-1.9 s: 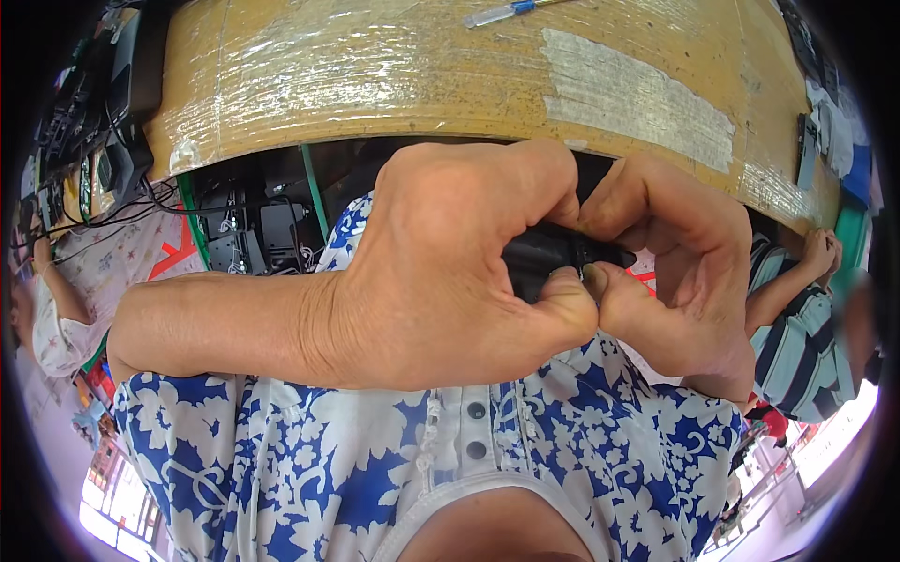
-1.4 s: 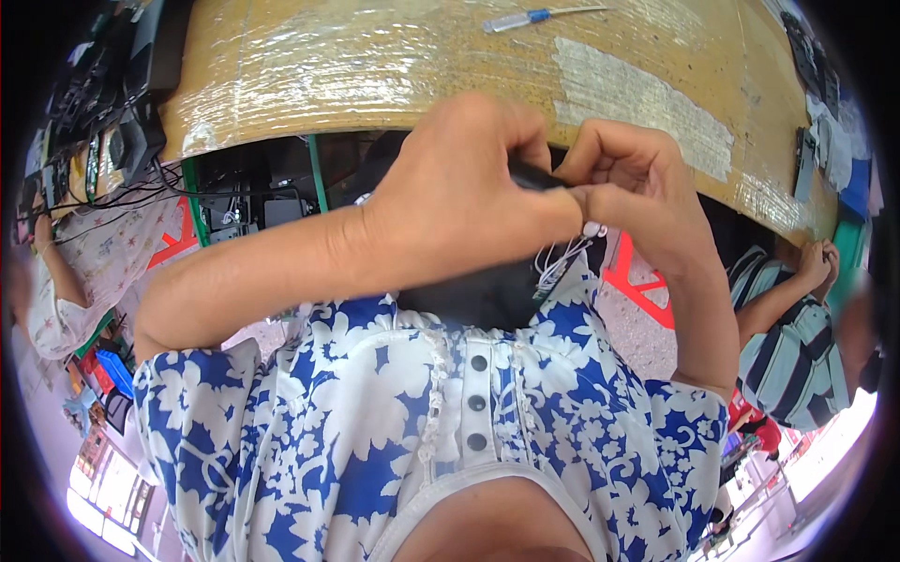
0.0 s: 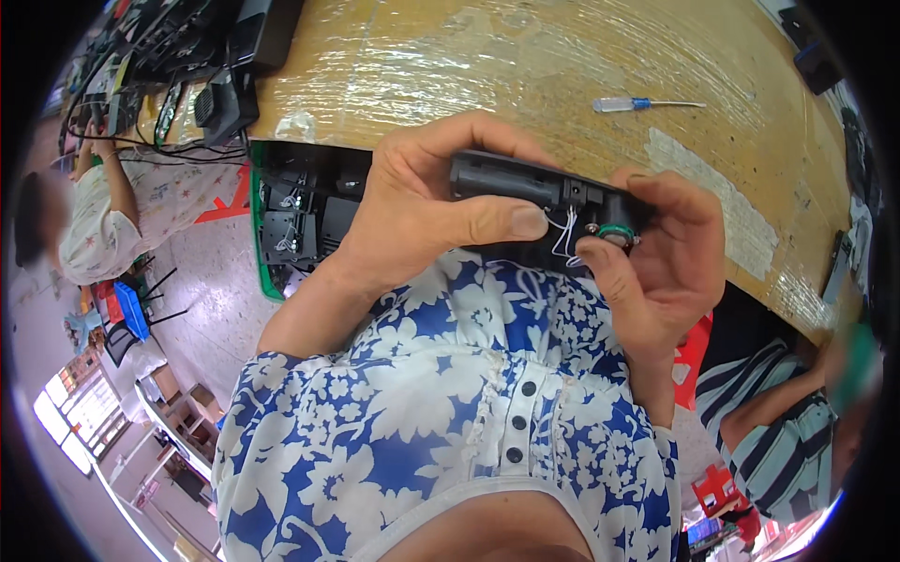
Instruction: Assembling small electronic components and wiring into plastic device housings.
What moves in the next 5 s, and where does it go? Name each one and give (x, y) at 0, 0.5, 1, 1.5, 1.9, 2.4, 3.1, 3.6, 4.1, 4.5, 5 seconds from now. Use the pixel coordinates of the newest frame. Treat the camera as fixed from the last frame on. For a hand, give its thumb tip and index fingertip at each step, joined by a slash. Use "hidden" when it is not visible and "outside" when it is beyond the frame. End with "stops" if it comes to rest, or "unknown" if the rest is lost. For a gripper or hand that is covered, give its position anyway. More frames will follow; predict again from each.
black plastic housing with white wires: (537, 214) (515, 217) (519, 217) (518, 247) (517, 253) (531, 258) (558, 269) (583, 274) (597, 270) (587, 291) (574, 285)
left hand: (532, 222)/(539, 163) (510, 247)/(518, 185) (513, 250)/(530, 189) (545, 188)/(564, 142) (541, 167)/(559, 143) (553, 207)/(560, 186) (572, 203)/(579, 184) (584, 208)/(601, 188) (613, 250)/(621, 208) (614, 279)/(623, 244) (614, 269)/(620, 238)
right hand: (581, 251)/(643, 176) (559, 258)/(621, 205) (571, 250)/(617, 189) (614, 191)/(601, 149) (616, 194)/(596, 152) (604, 218)/(612, 178) (617, 228)/(631, 198) (619, 272)/(658, 214) (671, 250)/(682, 219) (668, 274)/(649, 236) (658, 261)/(653, 239)

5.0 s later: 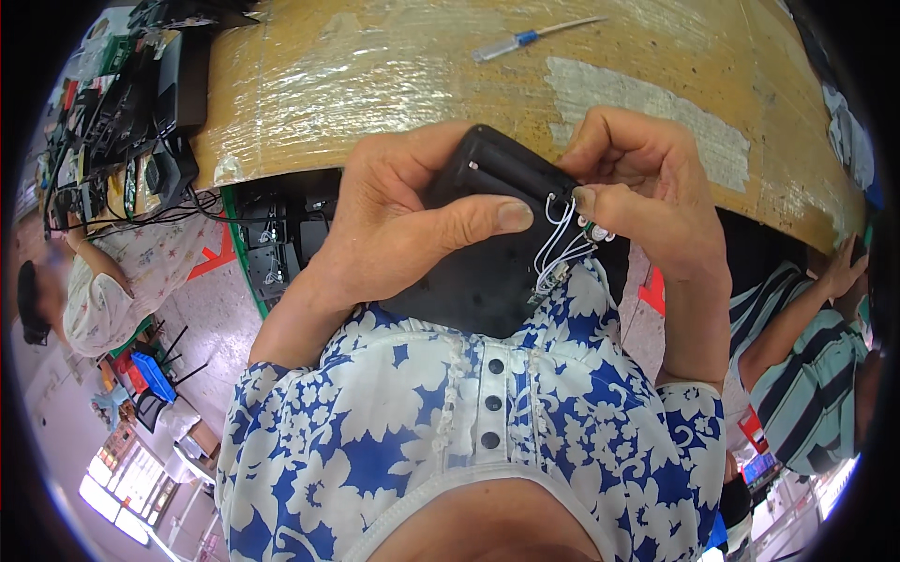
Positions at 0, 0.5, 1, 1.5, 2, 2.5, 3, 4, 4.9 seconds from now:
black plastic housing with white wires: (489, 246) (420, 20) outside outside outside outside outside outside outside
left hand: (524, 218)/(527, 185) (351, 6)/outside outside outside outside outside outside unknown
right hand: (584, 200)/(573, 177) (594, 108)/(566, 44) (557, 120)/(549, 101) (569, 116)/(561, 104) (571, 112)/(563, 100) (568, 123)/(560, 110) (572, 125)/(565, 114) (585, 109)/(576, 96) (631, 104)/(613, 83)

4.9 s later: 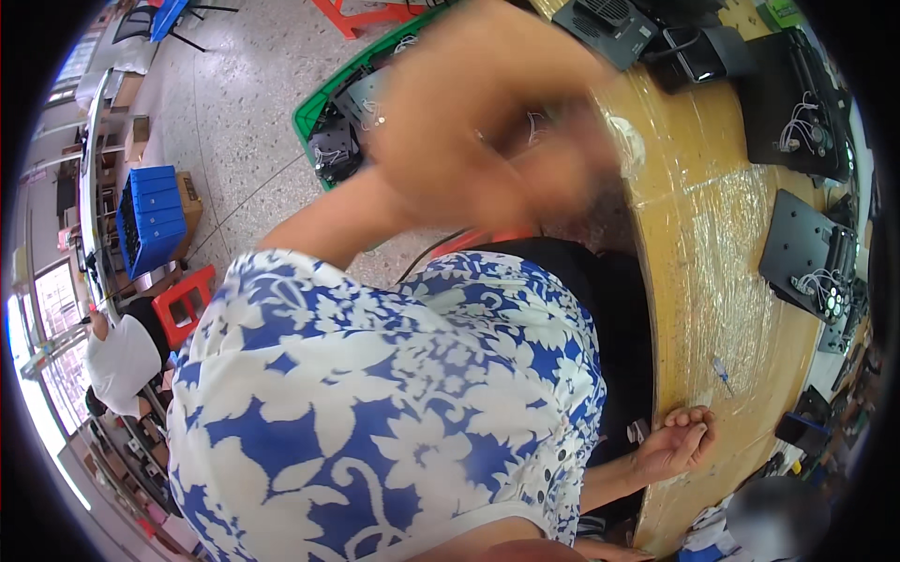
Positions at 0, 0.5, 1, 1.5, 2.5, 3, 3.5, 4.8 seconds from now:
left hand: (608, 141)/(605, 104) (658, 272)/(661, 277) (687, 316)/(683, 317) (718, 468)/(720, 474) (758, 512)/(757, 513) (751, 524)/(746, 525) (778, 500)/(770, 503) unknown
right hand: (698, 432)/(706, 418) (686, 416)/(695, 407) (683, 385)/(690, 378) (667, 400)/(675, 394) (665, 405)/(672, 400) (664, 406)/(672, 400) (669, 404)/(676, 399) (665, 393)/(673, 386)

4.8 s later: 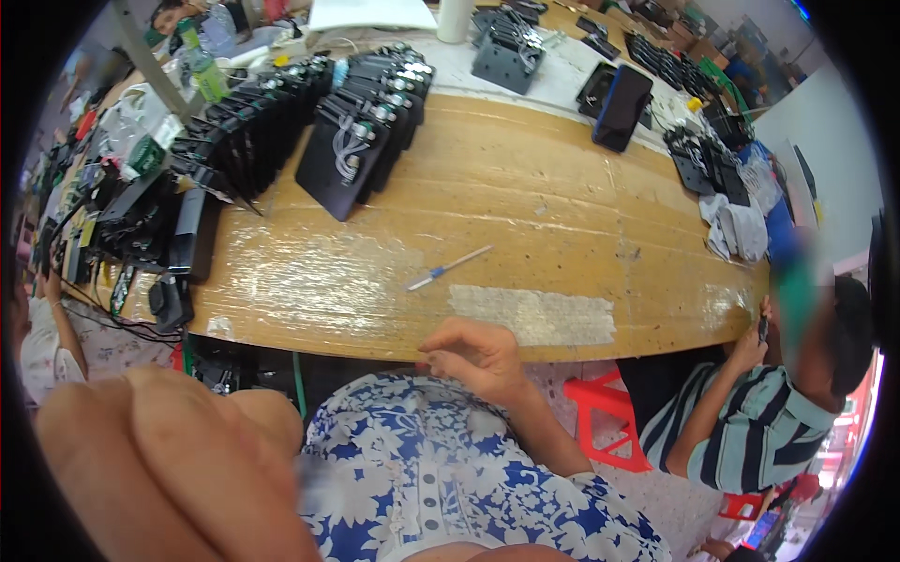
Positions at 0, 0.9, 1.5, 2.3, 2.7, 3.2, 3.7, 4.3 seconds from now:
black plastic housing with white wires: hidden hidden (232, 390) (232, 390) (232, 390) (232, 390) (251, 402) hidden
left hand: (112, 475)/(148, 520) (180, 403)/(176, 401) (252, 374)/(247, 369) (262, 387)/(262, 390) (249, 395)/(252, 395) (242, 382)/(241, 381) (229, 397)/(231, 400) (191, 407)/(201, 384)
right hand: (434, 356)/(423, 347) (463, 321)/(454, 314) (555, 302)/(536, 292) (566, 313)/(551, 304) (561, 309)/(547, 298) (528, 316)/(520, 310) (511, 343)/(499, 340) (523, 364)/(484, 308)

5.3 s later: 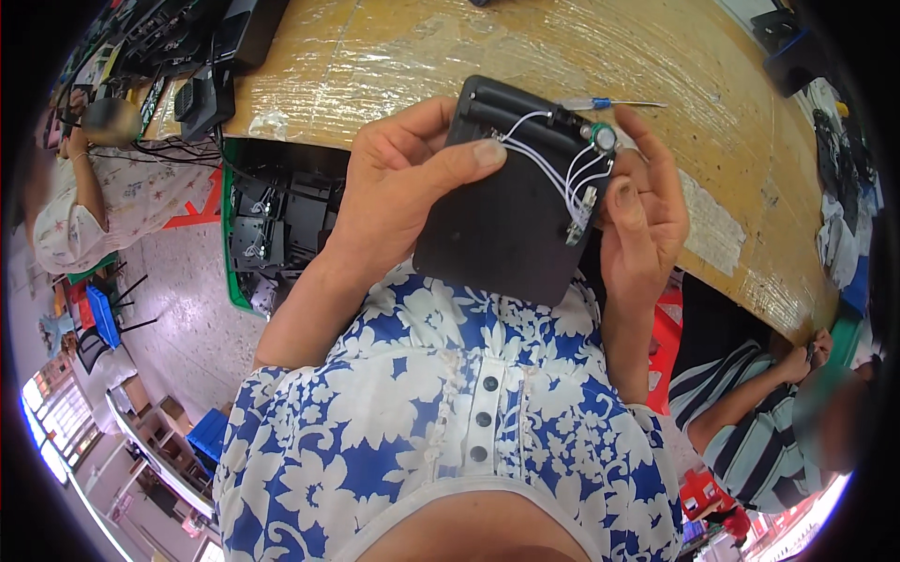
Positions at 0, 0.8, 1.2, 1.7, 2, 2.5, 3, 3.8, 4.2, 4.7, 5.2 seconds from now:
black plastic housing with white wires: (513, 197) (532, 205) (526, 213) (524, 229) (515, 241) (498, 247) (492, 259) (506, 263) (502, 269) (505, 259) (551, 238)
left hand: (495, 152)/(507, 122) (495, 178)/(525, 149) (488, 192)/(520, 157) (478, 184)/(521, 163) (479, 178)/(522, 169) (471, 166)/(528, 163) (525, 197)/(553, 201) (570, 243)/(562, 223) (568, 233)/(566, 218) (575, 224)/(572, 209) (580, 269)/(575, 230)
right hand: (623, 173)/(620, 114) (562, 185)/(554, 152) (544, 187)/(549, 160) (631, 165)/(619, 147) (620, 181)/(620, 154) (596, 213)/(604, 194) (565, 296)/(574, 256) (595, 247)/(609, 219) (612, 226)/(612, 209) (607, 220)/(611, 208) (643, 255)/(641, 225)

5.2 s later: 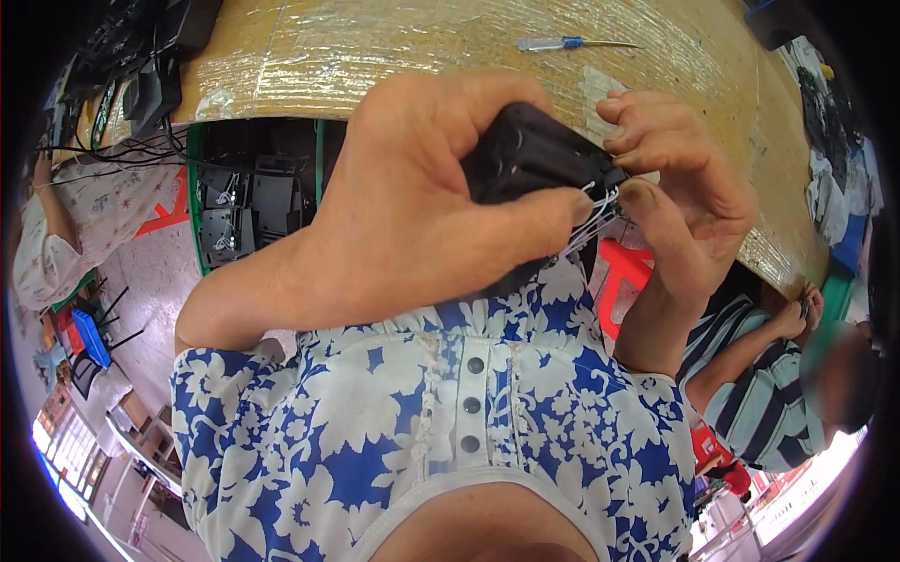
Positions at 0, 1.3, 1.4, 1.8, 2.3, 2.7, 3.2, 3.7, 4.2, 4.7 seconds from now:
black plastic housing with white wires: (527, 190) (482, 217) (477, 219) (469, 228) (467, 237) (490, 155) (464, 175) (464, 205) (463, 192) (446, 194)
left hand: (563, 216)/(554, 171) (531, 161)/(535, 154) (532, 163)/(532, 151) (528, 163)/(527, 154) (520, 161)/(525, 158) (510, 156)/(512, 106) (487, 197)/(469, 159) (481, 233)/(468, 191) (470, 180)/(462, 158) (474, 215)/(462, 176)
right hand: (635, 197)/(630, 163) (600, 150)/(590, 140) (610, 163)/(594, 144) (596, 196)/(589, 145) (574, 188)/(567, 156) (577, 158)/(594, 110) (531, 197)/(550, 148) (531, 219)/(545, 183) (537, 175)/(527, 149) (524, 211)/(519, 173)

